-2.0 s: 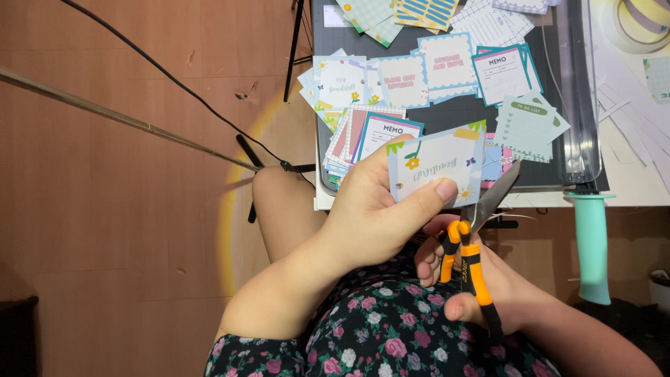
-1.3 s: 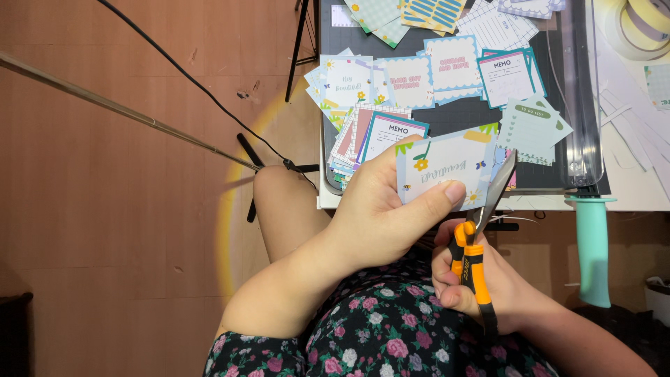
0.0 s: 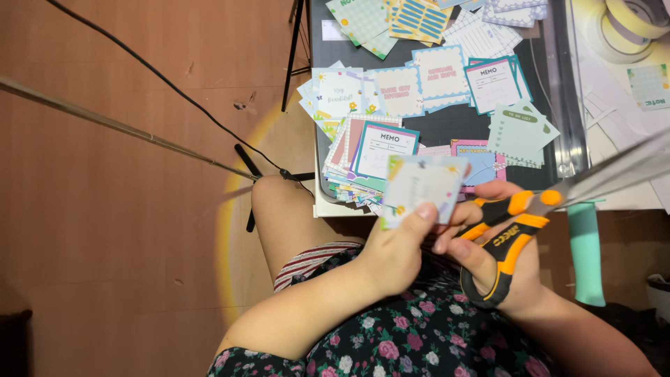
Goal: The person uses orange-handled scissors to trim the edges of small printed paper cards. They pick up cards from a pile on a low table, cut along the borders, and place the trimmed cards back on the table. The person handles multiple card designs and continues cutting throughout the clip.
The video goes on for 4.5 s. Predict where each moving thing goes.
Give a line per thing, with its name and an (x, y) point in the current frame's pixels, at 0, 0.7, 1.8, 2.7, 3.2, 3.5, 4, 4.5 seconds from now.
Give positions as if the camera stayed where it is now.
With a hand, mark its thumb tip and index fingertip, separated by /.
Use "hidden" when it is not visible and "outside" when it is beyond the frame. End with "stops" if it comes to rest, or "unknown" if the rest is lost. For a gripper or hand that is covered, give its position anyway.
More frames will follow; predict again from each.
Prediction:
orange-handled scissors: (544, 203) (557, 204) (553, 216) (550, 121) (594, 120) (591, 119) (606, 121) (669, 158)
pale blue floral card: (423, 193) (368, 117) (340, 95) stops
small bunch of teal memo cards: (385, 150) (385, 150) (385, 150) (402, 150) (433, 174) (446, 177) (460, 170) (530, 167)
teal-bordered memo card: hidden hidden hidden hidden hidden hidden (411, 174) (447, 171)
left hand: (431, 204)/(462, 170) (342, 132)/(355, 119) (383, 178)/(374, 120) (374, 138)/(355, 117) (409, 158)/(387, 133) (421, 165)/(401, 123) (407, 160)/(393, 115) (427, 158)/(406, 115)
right hand: (454, 243)/(479, 195) (474, 242)/(496, 197) (481, 245)/(502, 212) (499, 161)/(534, 120) (498, 159)/(543, 130) (475, 171)/(524, 133) (491, 169)/(536, 132) (564, 170)/(618, 142)

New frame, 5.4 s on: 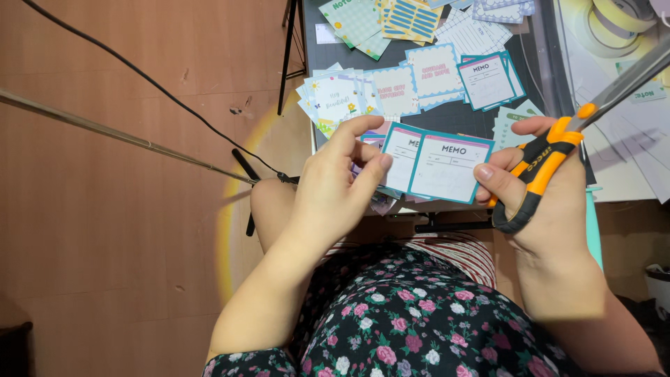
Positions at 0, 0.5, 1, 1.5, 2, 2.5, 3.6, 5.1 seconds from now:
orange-handled scissors: (579, 119) outside (559, 19) (507, 112) (553, 142) (450, 232) (456, 229) (459, 229)
small bunch of teal memo cards: (450, 168) (536, 94) (493, 79) (483, 81) stops
teal-bordered memo card: (404, 158) (397, 151) (398, 160) (435, 193) (431, 157) (410, 152) (426, 164) (438, 174)
left hand: (383, 159)/(380, 125) (376, 161)/(369, 125) (377, 177)/(368, 149) (419, 183)/(421, 148) (429, 180)/(437, 160) (414, 178)/(412, 147) (425, 188)/(428, 158) (434, 197)/(439, 165)
right hand: (479, 168)/(518, 134) (574, 92)/(622, 52) (526, 67)/(560, 26) (457, 182)/(471, 129) (448, 192)/(482, 154) (445, 306)/(409, 216) (438, 301)/(419, 215) (425, 278)/(417, 237)

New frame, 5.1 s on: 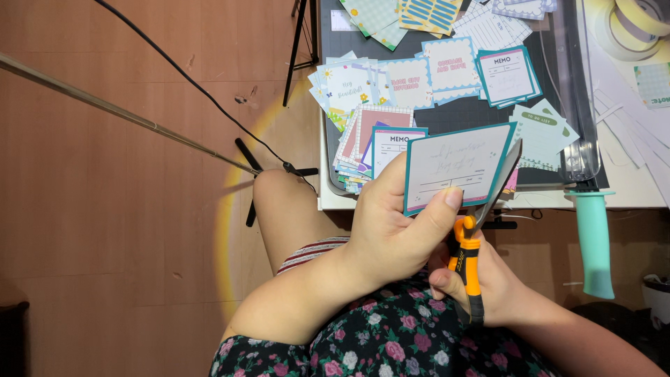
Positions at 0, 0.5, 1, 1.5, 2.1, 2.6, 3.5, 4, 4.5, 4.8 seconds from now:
orange-handled scissors: (470, 228) (477, 231) (490, 237) (491, 238) (493, 239) (494, 240) (667, 272) (655, 260) (610, 235) (603, 231)
teal-bordered memo card: (457, 169) (465, 173) (485, 192) (488, 195) (489, 198) (492, 201) (510, 77) (509, 82) stops
teal-bordered memo card: (396, 147) (396, 147) (396, 147) (396, 147) (396, 147) (396, 147) (396, 147) (396, 147) (396, 147) (414, 155)
left hand: (453, 192)/(458, 160) (458, 196)/(466, 160) (478, 216)/(484, 182) (480, 219)/(488, 188) (479, 223)/(488, 196) (482, 227)/(486, 199) (506, 57)/(517, 39) (457, 78)/(457, 54) (383, 181)/(388, 126) (385, 182)/(380, 124)
right hand: (434, 276)/(424, 235) (444, 295)/(435, 281) (447, 280)/(424, 257) (449, 275)/(430, 248) (458, 273)/(443, 241) (461, 268)/(451, 233) (581, 290)/(583, 243) (570, 276)/(577, 234) (530, 257)/(538, 220) (523, 256)/(531, 218)

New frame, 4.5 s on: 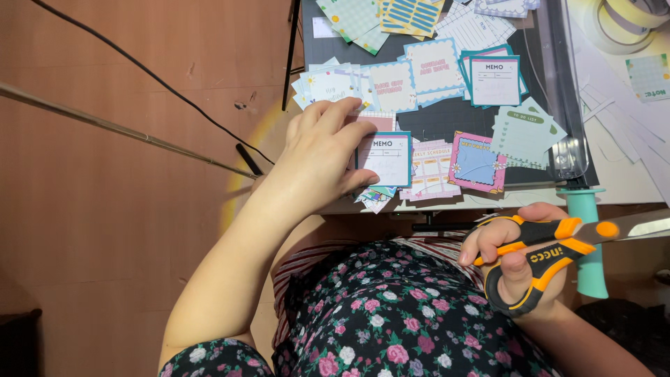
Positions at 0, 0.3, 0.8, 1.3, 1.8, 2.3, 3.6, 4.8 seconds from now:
orange-handled scissors: (595, 234) (588, 230) (565, 212) (566, 208) (608, 225) (618, 228) (582, 203) (572, 193)
teal-bordered memo card: (385, 159) (383, 158) (374, 137) (392, 160) (503, 61) (495, 77) stops
purple to-do list card: hidden hidden hidden hidden hidden hidden (381, 176) (460, 212)
left hand: (372, 183)/(373, 128) (373, 184)/(365, 127) (354, 140)/(347, 124) (366, 147)/(370, 147) (477, 56)/(469, 52) (478, 45)/(473, 25) (356, 160)/(351, 136) (430, 216)/(432, 182)
right hand: (515, 257)/(524, 220) (508, 256)/(518, 217) (489, 236)/(504, 206) (490, 233)/(506, 203) (526, 238)/(543, 213) (532, 239)/(550, 215) (488, 215)/(520, 194) (476, 221)/(512, 181)

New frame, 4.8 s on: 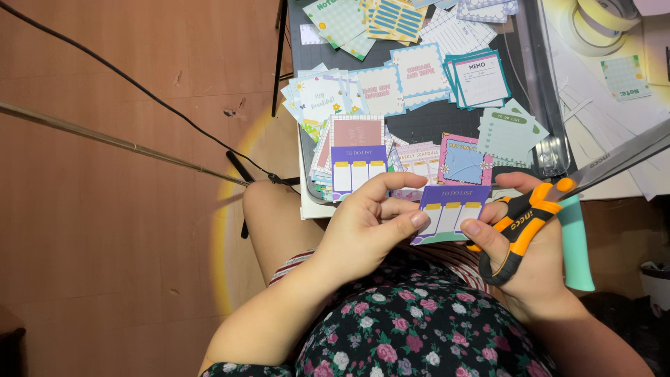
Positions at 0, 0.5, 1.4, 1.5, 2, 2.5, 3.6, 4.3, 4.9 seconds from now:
orange-handled scissors: (557, 192) (578, 185) (559, 181) (559, 180) (538, 163) (526, 159) (527, 165) (428, 226) (429, 231)
purple to-do list card: (451, 214) (471, 199) (455, 194) (453, 193) (418, 180) (351, 152) (413, 194) (383, 164) (387, 167)
purple to-do list card: hidden (434, 195) (416, 191) (414, 190) (381, 178) (323, 146) (327, 157) stops
left hand: (421, 218)/(423, 185) (416, 213)/(402, 160) (418, 210)/(408, 162) (416, 209)/(405, 162) (385, 196)/(372, 163) (313, 154)/(312, 146) (408, 215)/(388, 167) (391, 188)/(391, 167) (395, 190)/(397, 166)
right hand: (466, 222)/(499, 181) (481, 211)/(514, 170) (465, 202)/(501, 166) (465, 203)/(502, 166) (449, 194)/(485, 159) (446, 191)/(477, 157) (435, 216)/(468, 171) (422, 305)/(391, 216) (427, 312)/(395, 214)

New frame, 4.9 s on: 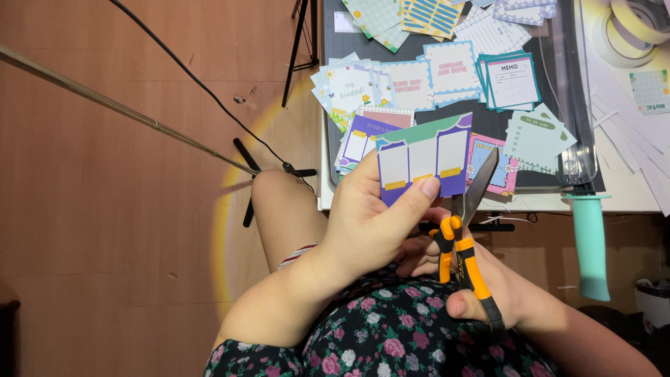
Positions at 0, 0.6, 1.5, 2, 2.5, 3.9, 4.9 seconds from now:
orange-handled scissors: (459, 228) (459, 227) (463, 228) (464, 228) (466, 228) (479, 233) (510, 236)
purple to-do list card: (424, 160) (428, 161) (434, 166) (437, 169) (441, 169) (463, 188) (437, 231)
left hand: (432, 183)/(434, 160) (435, 186)/(436, 160) (437, 192)/(441, 161) (441, 194)/(441, 168) (444, 196)/(443, 172) (462, 213)/(467, 186) (405, 273)/(398, 264)
right hand: (455, 308)/(420, 210) (453, 304)/(419, 216) (440, 295)/(424, 238) (437, 290)/(427, 234) (434, 285)/(418, 220) (450, 290)/(441, 282) (446, 274)/(466, 237)

